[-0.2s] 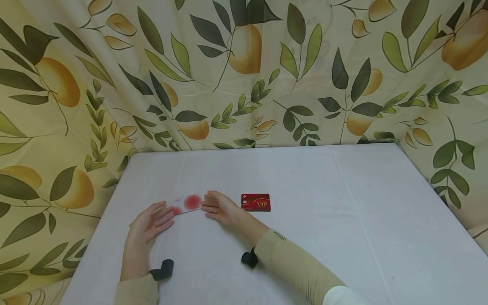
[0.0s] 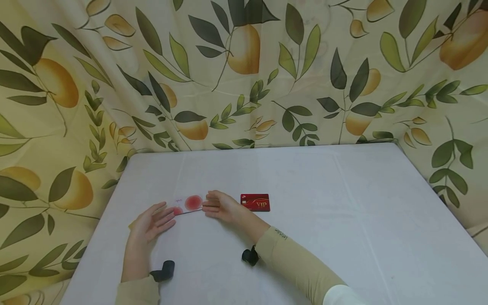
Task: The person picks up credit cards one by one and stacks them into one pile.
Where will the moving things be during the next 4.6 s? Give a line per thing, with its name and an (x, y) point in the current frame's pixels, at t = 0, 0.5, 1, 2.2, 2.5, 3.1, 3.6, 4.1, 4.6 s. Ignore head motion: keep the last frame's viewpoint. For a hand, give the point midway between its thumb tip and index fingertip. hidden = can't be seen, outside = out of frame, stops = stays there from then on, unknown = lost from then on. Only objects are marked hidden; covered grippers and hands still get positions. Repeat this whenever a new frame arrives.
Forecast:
white card with red circles: (188, 204) (189, 204) (191, 204) (215, 192) (227, 192) (248, 195) (256, 200) stops
left hand: (172, 202) (178, 204) (185, 205) (210, 194) (222, 194) (243, 197) (252, 200) stops
right hand: (216, 194) (216, 196) (214, 199) (238, 192) (248, 194) (269, 199) (277, 202) stops

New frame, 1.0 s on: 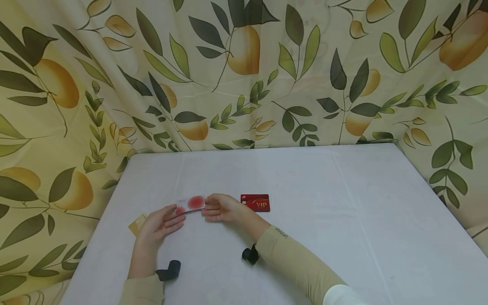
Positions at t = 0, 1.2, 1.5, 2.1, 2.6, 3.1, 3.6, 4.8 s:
white card with red circles: (191, 204) (215, 192) (227, 193) (248, 196) (256, 200) stops
left hand: (185, 205) (210, 194) (222, 195) (243, 197) (252, 201) stops
right hand: (214, 199) (238, 193) (248, 195) (269, 200) (277, 203) stops

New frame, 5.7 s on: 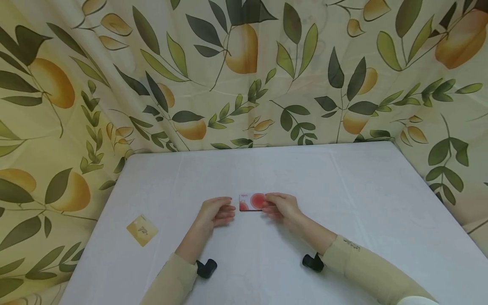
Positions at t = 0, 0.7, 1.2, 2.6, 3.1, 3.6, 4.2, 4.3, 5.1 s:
gold card: (142, 230) (142, 230) (142, 230) (142, 230) (149, 226) (150, 225) (155, 222) stops
left hand: (239, 200) (180, 199) (150, 204) (130, 213) (136, 216) (135, 215) (136, 215) stops
right hand: (274, 196) (239, 205) (215, 216) (181, 225) (181, 222) unknown

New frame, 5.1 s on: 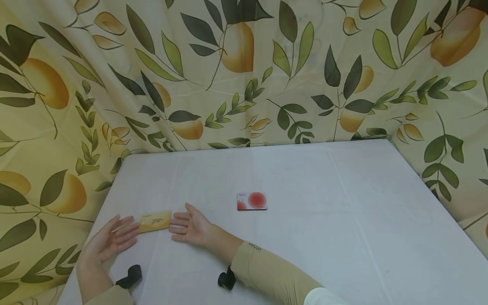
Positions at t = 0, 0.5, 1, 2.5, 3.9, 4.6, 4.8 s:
gold card: (155, 221) (158, 219) (163, 218) (192, 191) (243, 193) (252, 198) (252, 199)
left hand: (136, 216) (142, 215) (155, 216) (186, 195) (238, 194) (248, 200) (248, 201)
right hand: (188, 210) (188, 210) (188, 210) (214, 189) (264, 195) (273, 202) (273, 203)

